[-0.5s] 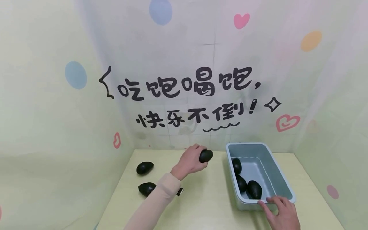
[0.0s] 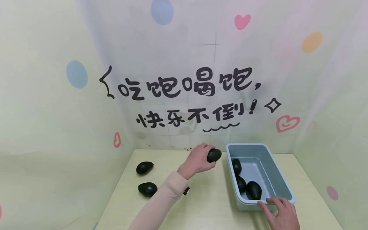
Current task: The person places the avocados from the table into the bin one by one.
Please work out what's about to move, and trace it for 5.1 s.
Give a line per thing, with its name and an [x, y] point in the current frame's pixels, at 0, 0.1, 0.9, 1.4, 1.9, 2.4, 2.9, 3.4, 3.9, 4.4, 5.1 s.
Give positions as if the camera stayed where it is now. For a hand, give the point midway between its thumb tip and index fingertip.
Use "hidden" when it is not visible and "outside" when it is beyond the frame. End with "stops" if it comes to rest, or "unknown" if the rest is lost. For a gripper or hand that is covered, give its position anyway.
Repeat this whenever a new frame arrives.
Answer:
dark avocado: [214, 155] [216, 155] [227, 156] [235, 156] [240, 158] [243, 166] [249, 176] stops
left hand: [210, 155] [212, 155] [222, 156] [230, 157] [235, 157] [241, 155] [233, 153] [223, 152] [215, 154] [211, 157] [206, 163]

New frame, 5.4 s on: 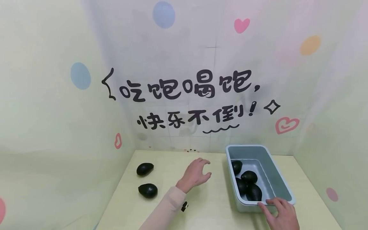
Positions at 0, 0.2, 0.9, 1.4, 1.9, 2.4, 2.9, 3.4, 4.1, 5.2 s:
left hand: [205, 168] [202, 169] [198, 174] [194, 177] [190, 181] [182, 180] [178, 180] [173, 180] [166, 182] [152, 186]

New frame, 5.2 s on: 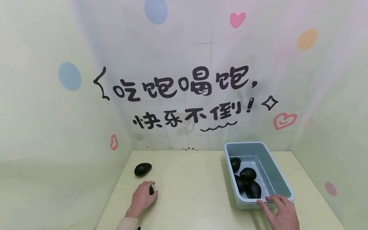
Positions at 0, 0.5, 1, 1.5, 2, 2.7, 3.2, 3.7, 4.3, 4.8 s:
dark avocado: [147, 190] [146, 191] [147, 190] [148, 187] [149, 184] [150, 177] [150, 173] [153, 170] [158, 166] [164, 163]
left hand: [151, 187] [149, 188] [150, 189] [152, 186] [153, 183] [154, 176] [154, 172] [158, 169] [162, 165] [168, 162]

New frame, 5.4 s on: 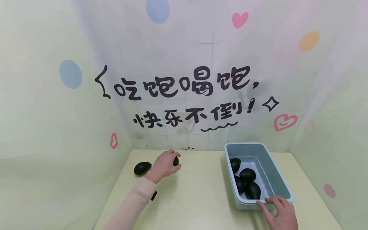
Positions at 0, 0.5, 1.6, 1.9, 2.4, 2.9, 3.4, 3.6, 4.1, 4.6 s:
dark avocado: [171, 161] [179, 161] [204, 160] [209, 162] [218, 163] [229, 165] [239, 164] [243, 164] [246, 162] [252, 170]
left hand: [175, 160] [183, 161] [208, 160] [212, 161] [220, 163] [231, 165] [242, 164] [246, 164] [250, 163] [246, 159]

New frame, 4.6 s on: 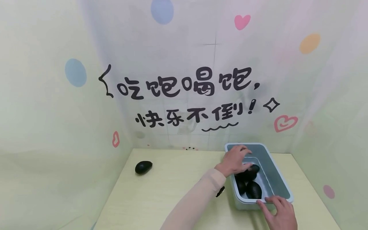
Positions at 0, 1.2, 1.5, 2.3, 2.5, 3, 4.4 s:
dark avocado: [252, 170] [247, 164] stops
left hand: [246, 159] [208, 160] [203, 162] [195, 168] [191, 168] [181, 170] [157, 167]

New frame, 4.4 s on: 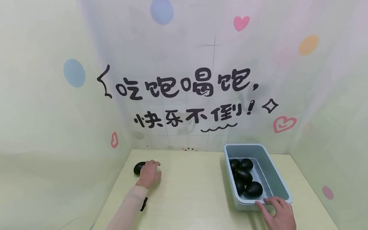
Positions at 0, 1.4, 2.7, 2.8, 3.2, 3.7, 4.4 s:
dark avocado: [142, 168] [144, 167] [161, 166] [163, 165] [173, 165] [176, 165] [182, 163]
left hand: [155, 168] [141, 165] [157, 165] [160, 165] [169, 164] [172, 164] [178, 162]

